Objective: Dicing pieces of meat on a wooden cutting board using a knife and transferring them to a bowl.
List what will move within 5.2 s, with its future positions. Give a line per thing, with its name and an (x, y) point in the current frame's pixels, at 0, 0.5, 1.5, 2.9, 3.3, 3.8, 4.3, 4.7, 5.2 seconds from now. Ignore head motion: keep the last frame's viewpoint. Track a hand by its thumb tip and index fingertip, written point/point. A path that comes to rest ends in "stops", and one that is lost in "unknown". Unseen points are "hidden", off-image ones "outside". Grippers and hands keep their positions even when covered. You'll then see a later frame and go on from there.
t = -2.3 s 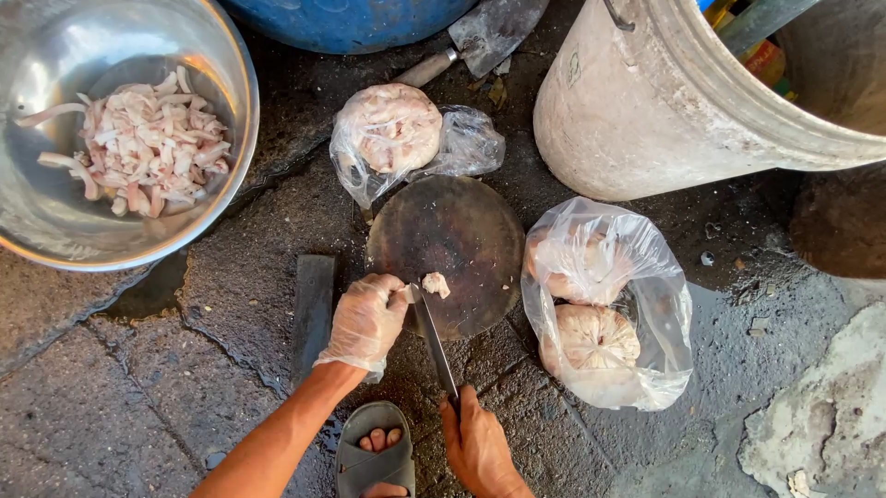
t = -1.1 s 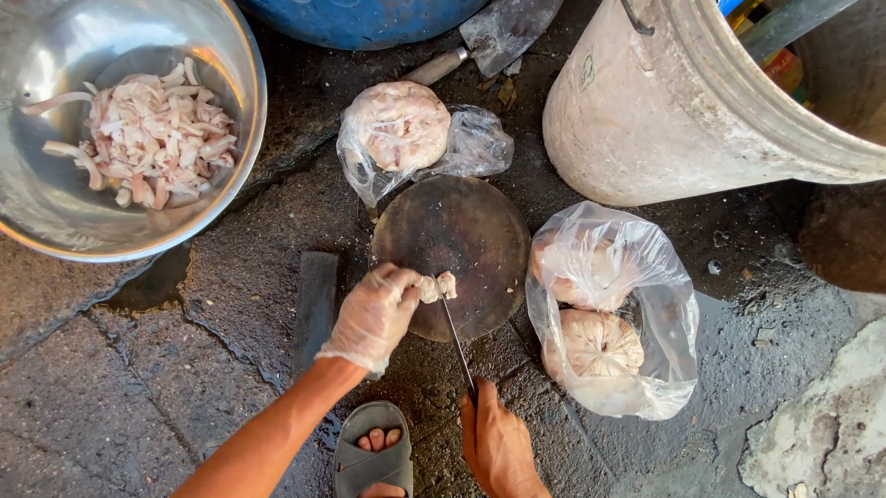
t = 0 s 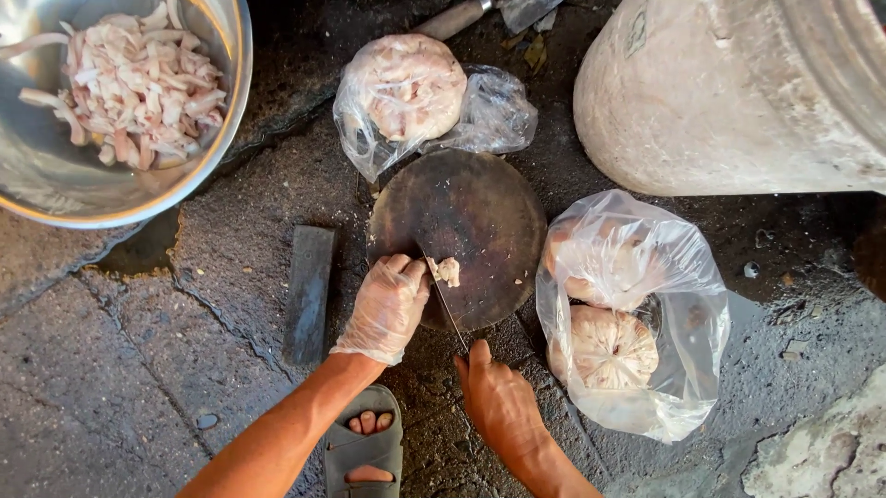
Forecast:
kitchen knife with black handle: (447, 310) (450, 325) (483, 372) (489, 345) (486, 344) (497, 340) (495, 342) (471, 342) (483, 328)
small pale meat piece: (428, 271) (435, 286) (329, 235) hidden hidden hidden hidden hidden hidden
left hand: (420, 275)/(422, 267) (419, 273)/(422, 271) (318, 228)/(331, 227) (443, 298)/(444, 268) (107, 147)/(125, 112) (433, 290)/(463, 279) (443, 279)/(447, 274) (416, 269)/(416, 265) (433, 279)/(427, 285)
right hand: (459, 362)/(470, 367) (460, 378)/(473, 382) (501, 425)/(522, 417) (488, 403)/(486, 406) (491, 407)/(486, 406) (497, 406)/(489, 400) (494, 410)/(491, 411) (468, 404)/(469, 415) (488, 386)/(485, 391)

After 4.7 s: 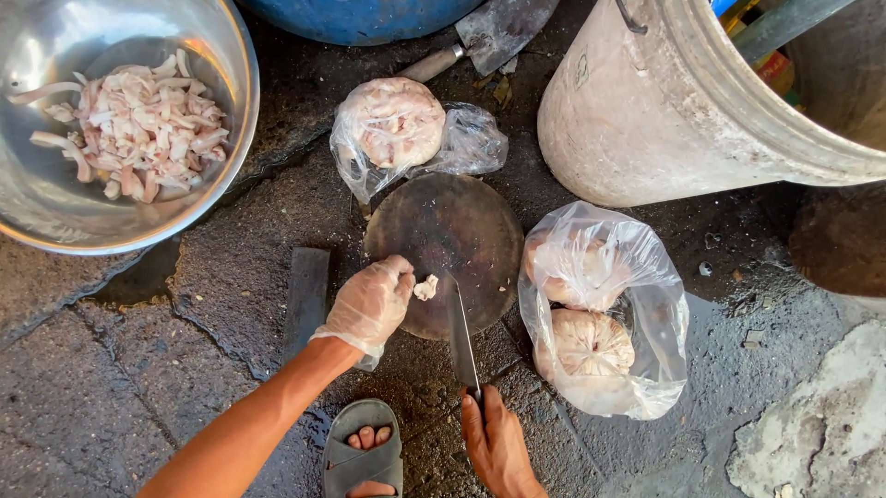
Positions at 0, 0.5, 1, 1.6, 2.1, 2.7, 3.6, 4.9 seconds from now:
kitchen knife with black handle: (464, 344) (474, 335) (468, 336) (462, 338) (474, 344) (462, 352) (448, 338) (444, 328)
left hand: (410, 278)/(409, 275) (426, 288)/(420, 294) (426, 292)/(419, 301) (426, 297)/(415, 303) (454, 289)/(443, 265) (428, 289)/(433, 290) (414, 297)/(422, 290) (412, 289)/(412, 285)
right hand: (464, 403)/(466, 414) (481, 388)/(479, 394) (475, 391)/(472, 397) (470, 393)/(469, 398) (475, 398)/(471, 399) (458, 409)/(457, 414) (465, 393)/(468, 396) (457, 381)/(473, 383)

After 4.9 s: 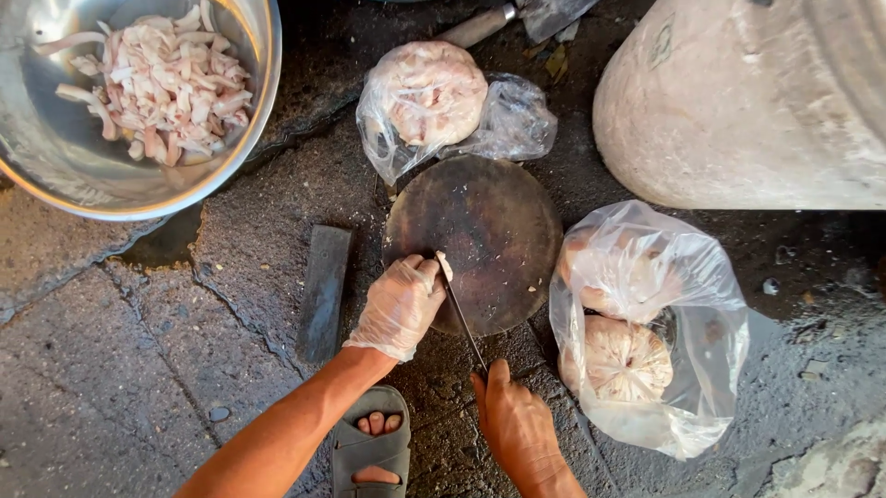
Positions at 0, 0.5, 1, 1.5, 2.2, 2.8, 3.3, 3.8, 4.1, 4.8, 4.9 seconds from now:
kitchen knife with black handle: (464, 324) (450, 291) (485, 367) (484, 353) (493, 346) (491, 346) (490, 343) (487, 344) stops
left hand: (433, 280)/(433, 276) (429, 276)/(428, 280) (443, 290)/(438, 274) (427, 287)/(442, 292) (369, 157)/(408, 142) (415, 104)/(387, 70) (427, 72)/(442, 84) (423, 117)/(441, 60) (441, 115)/(435, 62) (385, 82)/(401, 49) (394, 118)/(391, 55)
right hand: (473, 382)/(489, 385) (459, 342)/(472, 349) (498, 430)/(510, 444) (487, 410)/(495, 426) (494, 403)/(512, 393) (491, 401)/(503, 401) (489, 399)/(498, 402) stops

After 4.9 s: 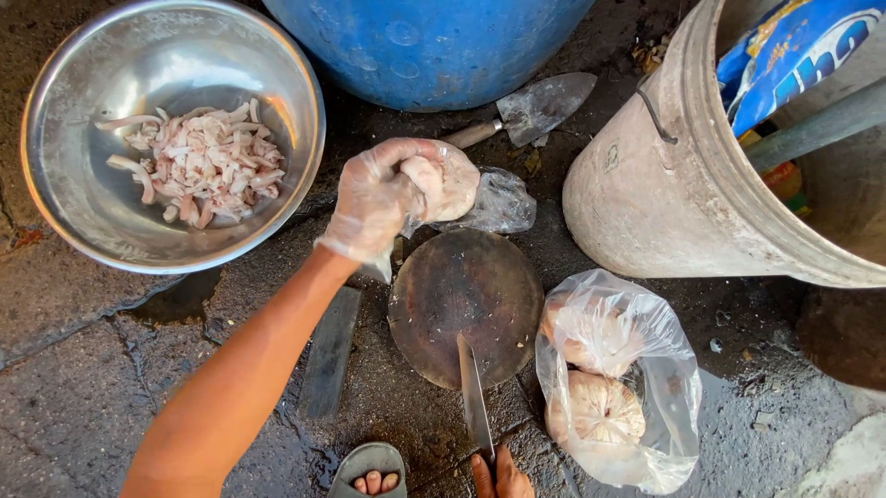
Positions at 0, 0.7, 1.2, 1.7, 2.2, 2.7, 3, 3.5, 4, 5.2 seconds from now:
kitchen knife with black handle: (473, 401) (490, 386) (488, 392) (471, 406) (489, 399) (487, 364) (506, 365) (509, 377) (500, 360) (537, 367)
long strip of pale meat: (422, 194) (478, 330) (451, 351) (473, 352) (473, 352) (473, 352) (473, 352) (473, 352) (504, 339) (597, 408)
rounded lump of pale meat: (422, 174) (462, 306) (467, 311) (478, 297) (466, 308) (460, 306) (448, 295) (465, 269) stops
left hand: (427, 197)/(434, 156) (466, 326)/(468, 283) (424, 307)/(439, 313) (464, 295)/(476, 284) (439, 323)/(457, 307) (453, 312)/(452, 317) (445, 295)/(444, 290) (472, 338)/(445, 305) (439, 340)/(448, 338) (504, 378)/(506, 371)
right hand: (475, 456)/(486, 461) (481, 440)/(476, 458) (480, 449)/(473, 460) (469, 460)/(467, 475) (479, 454)/(476, 473) (487, 421)/(479, 432) (502, 420)/(495, 432) (499, 431)/(496, 448) (498, 411)/(493, 427) (528, 423)/(515, 438)

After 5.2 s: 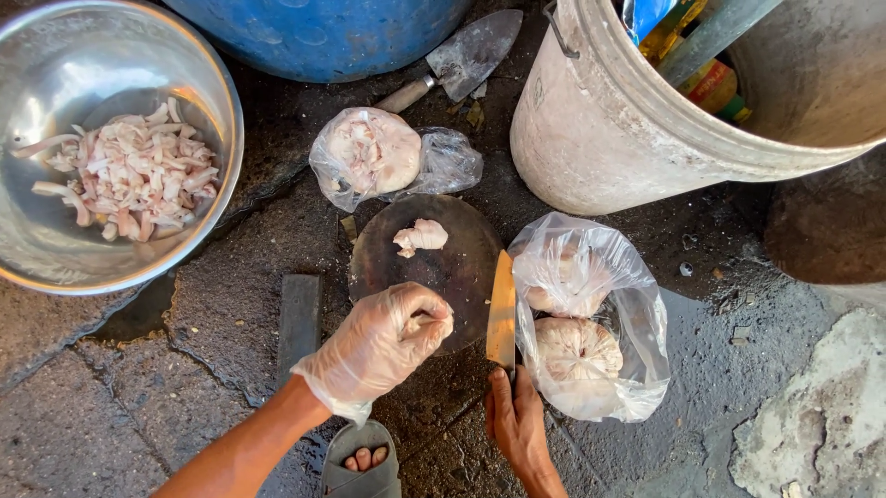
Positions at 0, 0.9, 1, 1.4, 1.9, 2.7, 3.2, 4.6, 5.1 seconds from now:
kitchen knife with black handle: (501, 318) (504, 323) (501, 329) (483, 334) (452, 325) (435, 325) (430, 295) (498, 358) (467, 332)
long strip of pale meat: (426, 324) (454, 287) (439, 285) (417, 286) (415, 284) (425, 282) (429, 273) (441, 307) (438, 292)
left hand: (448, 331)/(448, 324) (456, 293)/(457, 298) (425, 301)/(413, 307) (363, 292)/(371, 286) (378, 297)/(381, 288) (412, 298)/(414, 293) (413, 302)/(419, 295) (451, 281)/(458, 287) (445, 312)/(439, 272)
right hand: (498, 374)/(490, 391) (500, 379)/(494, 385) (502, 384)/(494, 387) (477, 393)/(484, 378) (458, 378)/(460, 375) (437, 386)/(448, 372) (431, 347)/(431, 360) (488, 417)/(492, 405) (474, 398)/(475, 382)

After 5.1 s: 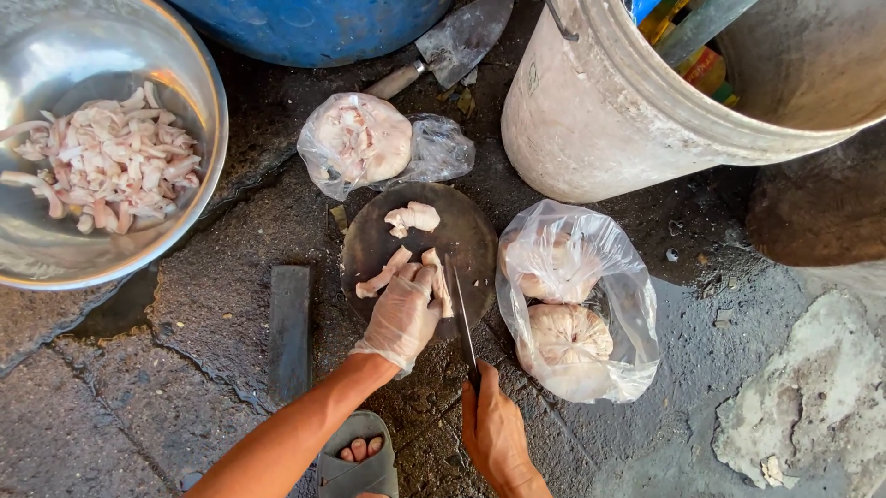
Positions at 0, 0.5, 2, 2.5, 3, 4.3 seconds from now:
kitchen knife with black handle: (462, 321) (464, 312) (450, 302) (435, 252) (436, 269) (460, 318)
rounded lump of pale meat: (413, 219) (413, 219) (413, 219) (409, 197) stops
left hand: (440, 301)/(433, 262) (437, 294)/(431, 257) (444, 293)/(426, 244) (434, 280)/(432, 260) (429, 266)/(424, 262) (437, 303)/(435, 289)
right hand: (471, 386)/(471, 371) (477, 375)/(479, 359) (462, 357)/(471, 360) (454, 318)/(450, 313) (450, 336)/(453, 328) (468, 381)/(466, 390)

